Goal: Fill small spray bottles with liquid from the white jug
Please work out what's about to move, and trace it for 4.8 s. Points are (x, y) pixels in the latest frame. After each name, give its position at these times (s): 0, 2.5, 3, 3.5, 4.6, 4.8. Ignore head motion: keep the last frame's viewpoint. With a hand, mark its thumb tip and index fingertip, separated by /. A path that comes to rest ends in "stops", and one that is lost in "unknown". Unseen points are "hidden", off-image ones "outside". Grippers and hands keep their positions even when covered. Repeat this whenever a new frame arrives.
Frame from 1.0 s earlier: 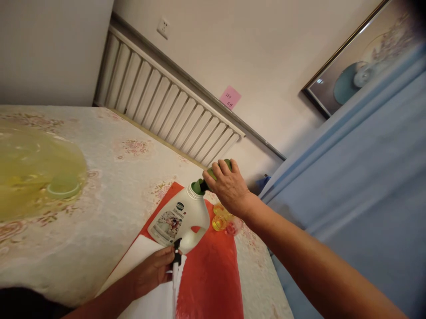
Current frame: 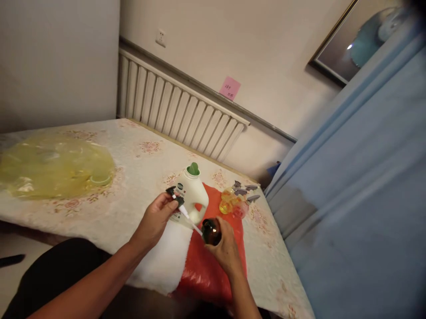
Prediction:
dark green bottle: (212, 232) (196, 173) (196, 173) (196, 173) (196, 173) hidden
black pump head with tube: (177, 198) (198, 165) stops
ribbed yellow spray bottle: (226, 206) (226, 206) (228, 202) hidden (200, 252) (196, 259)
gray spray head with white collar: (240, 192) (240, 192) (239, 191) hidden (215, 220) (214, 229)
left hand: (179, 200)/(179, 195) (164, 238)/(164, 231) (164, 237)/(165, 231) (163, 236)/(165, 231) (208, 234)/(211, 220) (210, 239)/(215, 233)
right hand: (210, 240)/(215, 217) (215, 201)/(224, 199) (222, 200)/(233, 200) unknown

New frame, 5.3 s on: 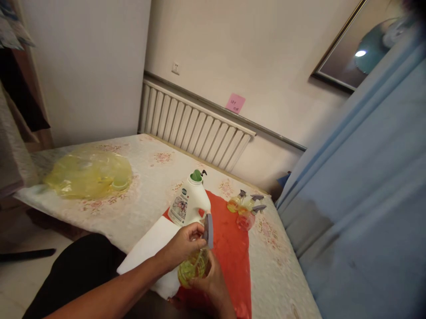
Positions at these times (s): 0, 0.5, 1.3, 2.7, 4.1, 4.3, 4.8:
ribbed yellow spray bottle: (193, 269) (197, 266) (195, 266) (195, 265) (201, 258) (210, 251) (221, 201)
gray spray head with white collar: (208, 231) (208, 229) (208, 229) (206, 226) (168, 189) (157, 198) (159, 219)
left hand: (208, 244)/(205, 238) (208, 246)/(212, 238) (209, 245)/(209, 238) (209, 245)/(209, 232) (175, 194)/(178, 192) (167, 204)/(169, 201) (164, 227)/(169, 225)
right hand: (189, 281)/(196, 254) (190, 280)/(198, 246) (189, 281)/(197, 247) (188, 278)/(196, 245) (196, 275)/(205, 241) (205, 264)/(214, 234) (220, 210)/(222, 191)

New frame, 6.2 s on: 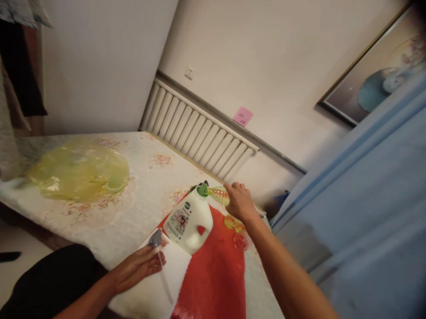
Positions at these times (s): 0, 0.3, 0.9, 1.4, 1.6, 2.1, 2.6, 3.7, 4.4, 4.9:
ribbed yellow spray bottle: (222, 196) (222, 194) (221, 193) (221, 191) (220, 189) (217, 188) (218, 189) (222, 270) (214, 279) (213, 279)
gray spray head with white collar: (156, 239) (156, 239) (156, 239) (156, 240) (156, 240) (155, 239) (155, 240) (204, 214) (220, 242) (224, 244)
left hand: (158, 249)/(166, 244) (158, 249)/(165, 244) (157, 249)/(165, 244) (157, 249)/(165, 245) (157, 249)/(165, 245) (158, 249)/(166, 245) (159, 248)/(165, 244) (211, 225)/(210, 216) (217, 258)/(220, 249) (223, 260)/(221, 251)
right hand: (232, 202)/(225, 188) (233, 201)/(225, 186) (233, 197)/(224, 184) (233, 193)/(223, 181) (231, 192)/(222, 180) (227, 188)/(218, 179) (226, 190)/(218, 179) (216, 282)/(224, 252) (200, 289)/(214, 255) (199, 288)/(214, 255)

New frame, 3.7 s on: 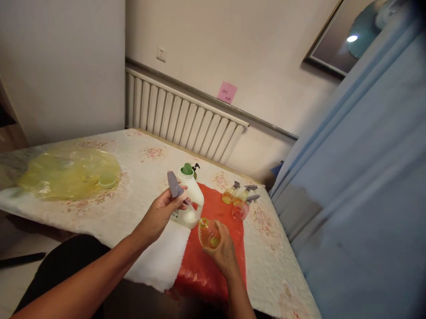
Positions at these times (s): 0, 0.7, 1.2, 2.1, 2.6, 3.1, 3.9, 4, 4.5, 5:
ribbed yellow spray bottle: (210, 234) (199, 241) (199, 241) (197, 240) (199, 240) (213, 219) (191, 181) (189, 181) stops
gray spray head with white collar: (175, 186) (199, 209) (202, 210) (206, 208) (206, 208) (221, 195) (195, 165) (190, 164) (194, 166) (195, 167)
left hand: (185, 195)/(187, 189) (199, 223)/(203, 216) (203, 223)/(203, 217) (201, 219)/(204, 211) (201, 219)/(205, 211) (199, 217)/(200, 210) (172, 234)/(171, 226) unknown
right hand: (208, 245)/(213, 220) (191, 251)/(201, 224) (191, 251)/(202, 223) (188, 252)/(199, 224) (191, 251)/(199, 226) (206, 225)/(216, 209) (185, 186)/(189, 181) stops

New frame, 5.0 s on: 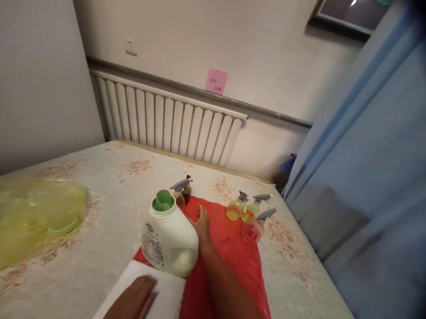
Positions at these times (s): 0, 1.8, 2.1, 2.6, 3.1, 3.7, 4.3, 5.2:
pink spray bottle: (252, 230) (222, 318) outside outside outside outside outside outside
gray spray head with green collar: (266, 215) (238, 293) (223, 306) (221, 296) outside outside outside (223, 317)
left hand: (155, 297)/(157, 283) (168, 305)/(170, 304) outside/(199, 303) unknown

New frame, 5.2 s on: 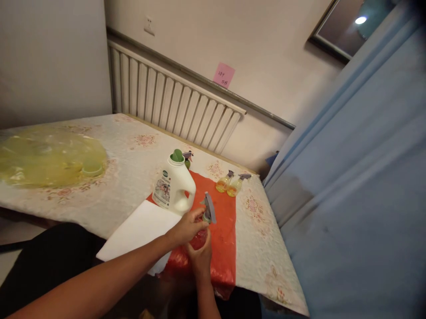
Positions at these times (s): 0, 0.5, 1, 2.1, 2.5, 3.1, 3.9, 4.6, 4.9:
pink spray bottle: (198, 237) (196, 239) (200, 233) (196, 159) (194, 157) (194, 155) (189, 152) (185, 151) (185, 151)
gray spray head with green collar: (209, 209) (199, 190) (157, 196) (134, 211) stops
left hand: (207, 225)/(212, 219) (204, 206)/(206, 199) (164, 209)/(168, 206) (137, 216)/(146, 214) (137, 217)/(146, 214) (137, 217)/(147, 213) (136, 217)/(142, 217) stops
right hand: (189, 240)/(205, 226) (189, 242)/(205, 228) (195, 235)/(210, 221) (201, 166)/(198, 150) (201, 162)/(195, 148) (202, 158)/(194, 145) (199, 152)/(189, 140) (191, 150)/(182, 140) (190, 149)/(182, 141)

